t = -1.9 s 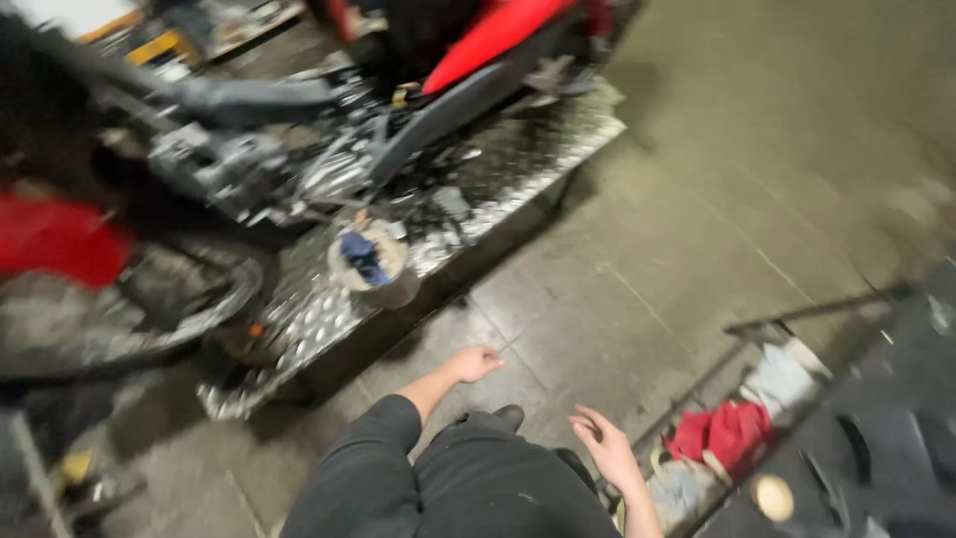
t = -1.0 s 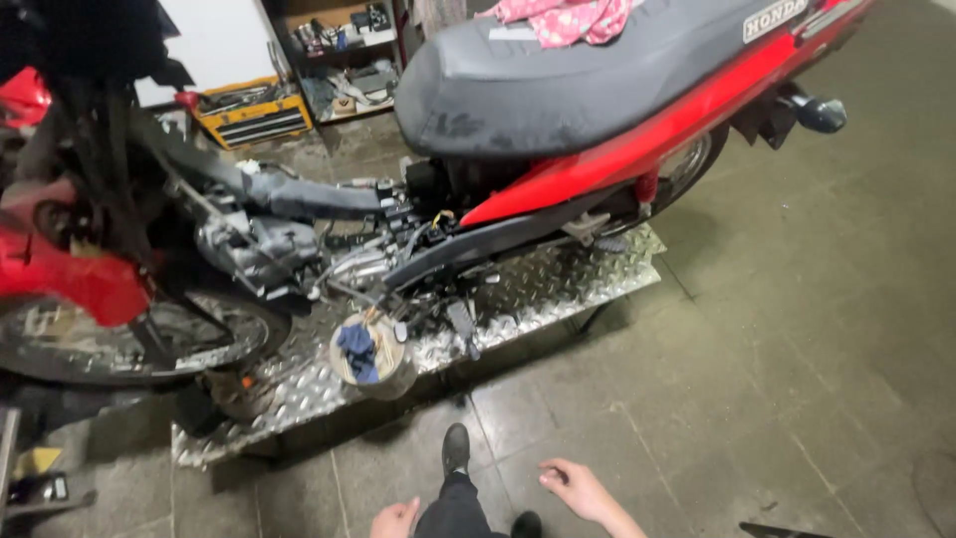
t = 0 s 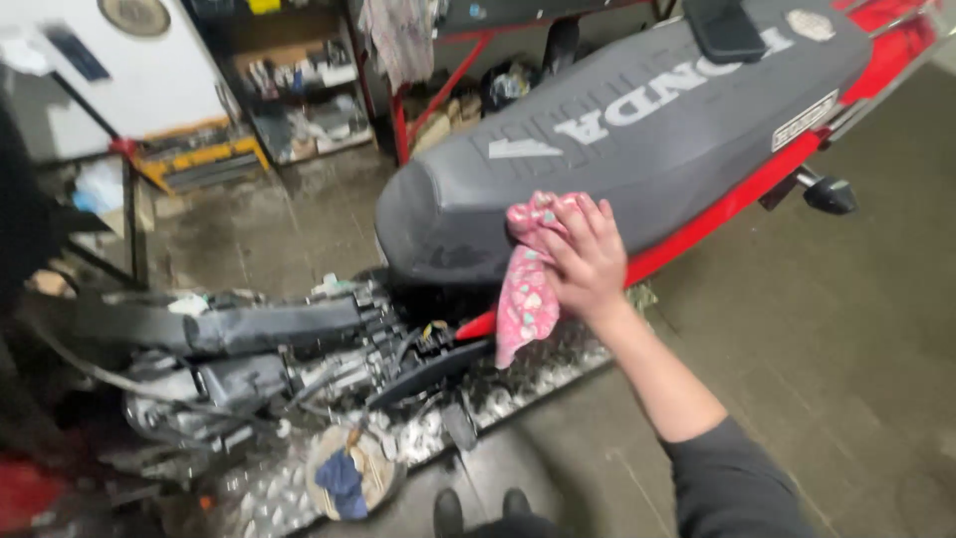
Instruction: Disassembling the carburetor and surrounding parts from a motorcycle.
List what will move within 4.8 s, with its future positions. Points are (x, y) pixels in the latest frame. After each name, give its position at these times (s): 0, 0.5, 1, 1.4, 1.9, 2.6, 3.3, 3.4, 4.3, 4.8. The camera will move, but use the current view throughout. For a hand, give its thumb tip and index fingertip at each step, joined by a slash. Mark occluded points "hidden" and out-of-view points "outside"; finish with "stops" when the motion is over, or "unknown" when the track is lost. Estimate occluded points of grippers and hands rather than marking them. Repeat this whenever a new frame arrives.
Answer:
pink patterned rag: (532, 269) (521, 286) (399, 476) (397, 508) (420, 307) (321, 113) stops
gray plastic air filter box: (224, 392) (224, 392) (224, 392) (224, 392) (224, 392) (161, 326) (165, 329) (164, 333) (161, 343) (160, 341)
left hand: (405, 499)/(397, 508) (399, 502)/(396, 507) (404, 448)/(420, 425) (421, 466)/(436, 468) (357, 461)/(353, 440) (104, 318)/(71, 303) (72, 320)/(51, 300) (49, 328)/(42, 311) (53, 348)/(45, 331) (54, 349)/(41, 332)
right hand: (540, 251)/(544, 229) (555, 301)/(545, 274) (403, 481)/(385, 448) (408, 484)/(412, 455) (467, 326)/(462, 320) (238, 398)/(215, 335) (207, 351)/(229, 310) (205, 351)/(226, 312) (206, 354)/(221, 314) (216, 344)/(230, 314)

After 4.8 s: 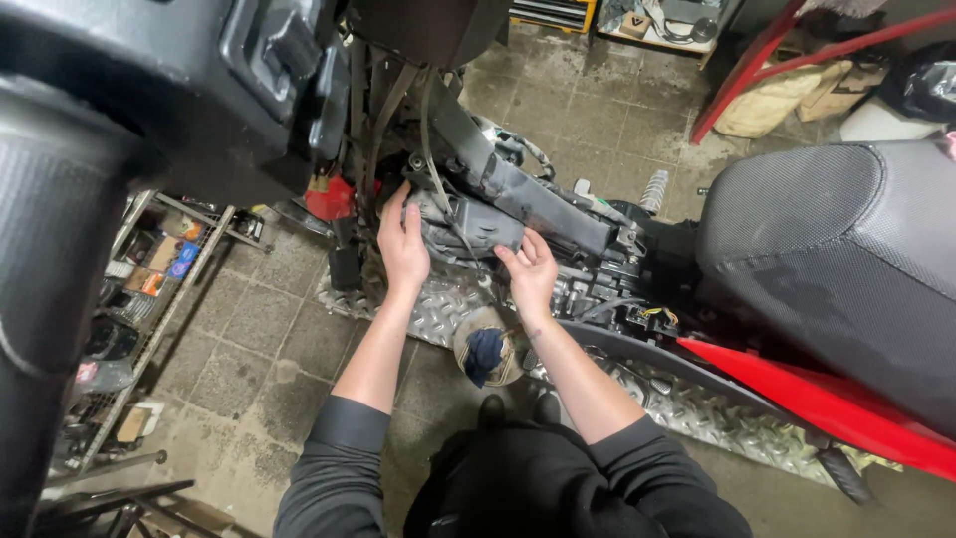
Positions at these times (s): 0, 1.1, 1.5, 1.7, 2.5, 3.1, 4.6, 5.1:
left hand: (412, 205)/(406, 186) (387, 200)/(385, 187) (389, 205)/(388, 190) (390, 204)/(389, 189) (399, 216)/(391, 192) (393, 226)/(375, 201) outside outside
right hand: (501, 249)/(520, 226) (491, 287)/(487, 288) (502, 277)/(497, 274) (501, 274)/(495, 273) (471, 286)/(468, 287) (527, 325)/(516, 313) outside (579, 464)/(580, 481)

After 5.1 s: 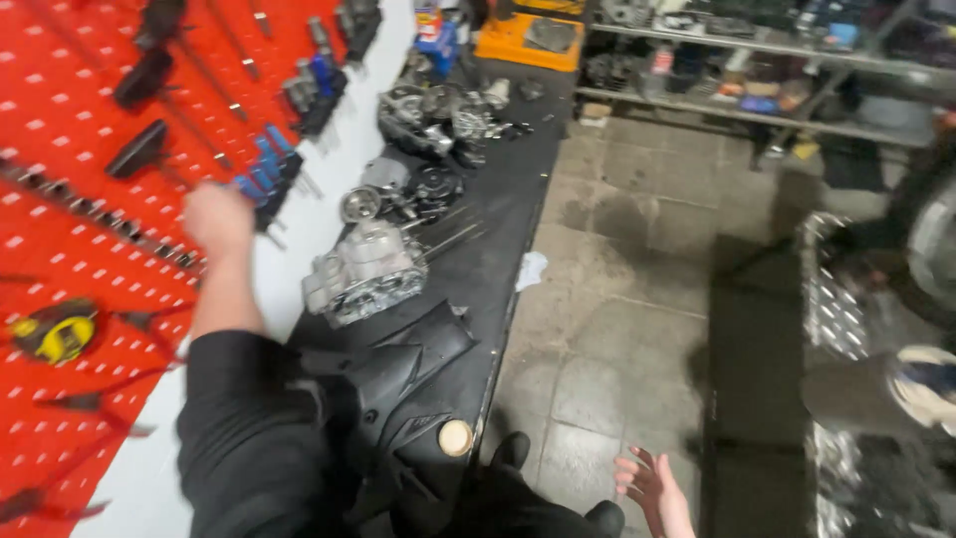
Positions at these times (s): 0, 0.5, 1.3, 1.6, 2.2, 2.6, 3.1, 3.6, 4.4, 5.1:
right hand: (664, 450)/(631, 448) outside/(592, 521) outside outside outside unknown

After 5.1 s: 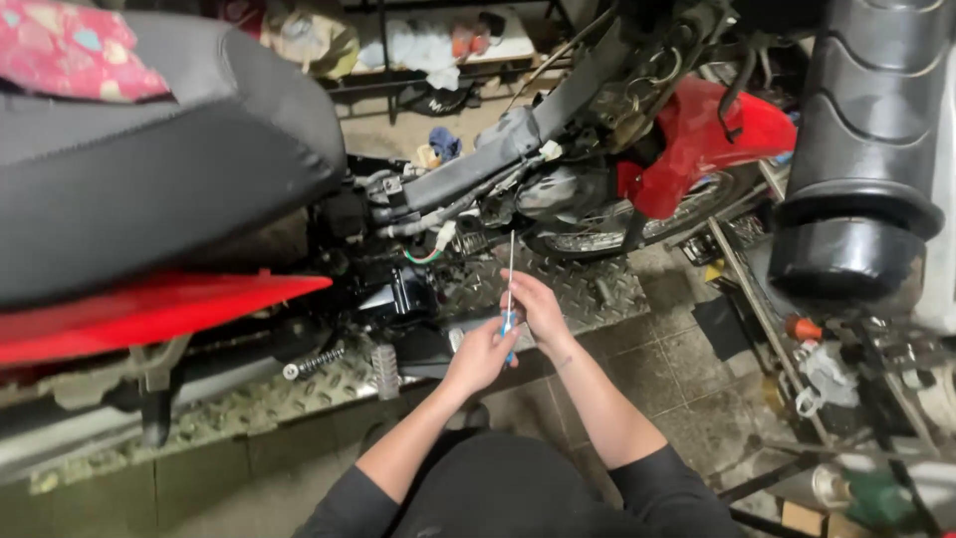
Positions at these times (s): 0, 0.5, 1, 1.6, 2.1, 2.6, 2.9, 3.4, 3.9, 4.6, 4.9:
blue-handled screwdriver: (509, 296) (533, 308) (565, 389) (575, 373) (496, 384) (422, 456) (425, 445) (401, 490) (545, 410) (612, 268) (611, 253)
left hand: (516, 334)/(516, 330) (500, 291)/(493, 288) (496, 211)/(495, 207) (473, 240)/(481, 240) (340, 455)/(342, 446) outside outside outside (553, 458)/(548, 440) (624, 289)/(605, 273) (621, 269)/(600, 255)
right hand: (512, 288)/(502, 276) (532, 299)/(520, 291) (563, 371)/(553, 363) (576, 362)/(564, 356) (497, 388)/(486, 389) (420, 454)/(410, 456) (435, 446)/(422, 449) (399, 481)/(398, 480) (550, 401)/(539, 395) (606, 208)/(591, 208) (575, 184)/(562, 178)

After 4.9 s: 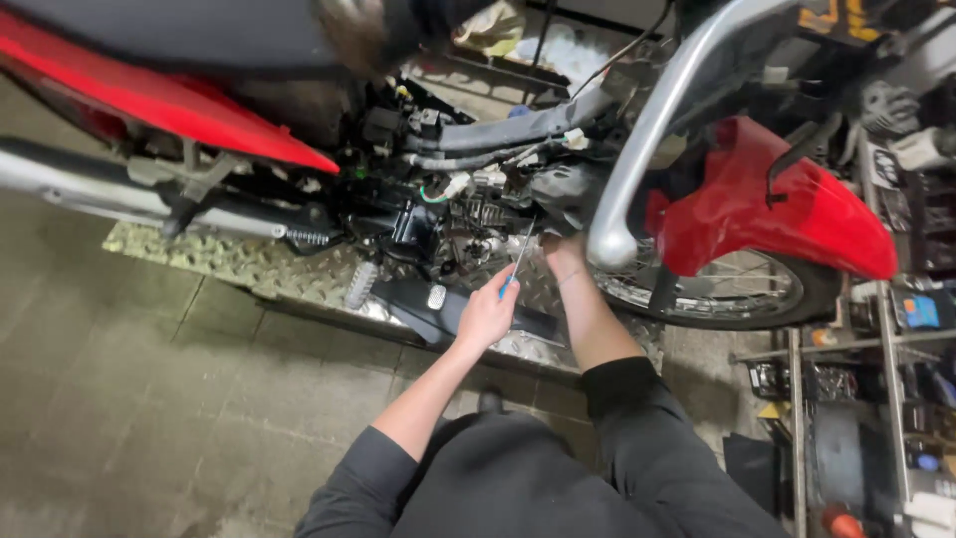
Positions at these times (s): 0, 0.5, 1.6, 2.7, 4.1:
left hand: (514, 281)/(511, 263) (517, 272)/(511, 255) (516, 263)/(506, 261) (527, 285)/(519, 294) (519, 282)/(524, 303)
right hand: (574, 212)/(563, 201) (556, 203)/(547, 186) (537, 240)/(529, 238) (524, 249)/(516, 261) (523, 254)/(512, 253)

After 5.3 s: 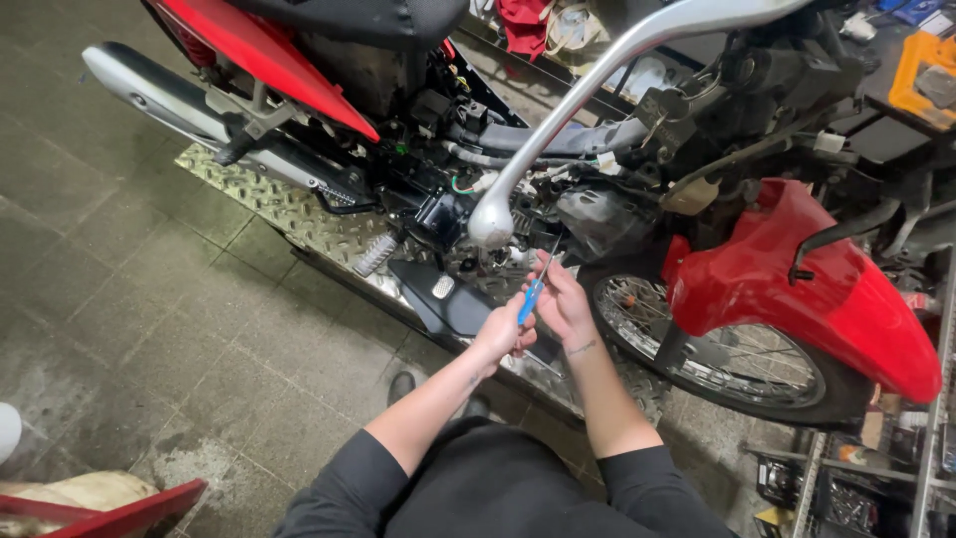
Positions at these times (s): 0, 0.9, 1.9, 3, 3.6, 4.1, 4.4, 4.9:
left hand: (520, 291)/(526, 324) (532, 304)/(506, 311) (524, 290)/(527, 295) (536, 301)/(513, 285) (526, 293)/(514, 291) (517, 289)/(517, 293) (525, 299)/(509, 287) (523, 293)/(517, 288)

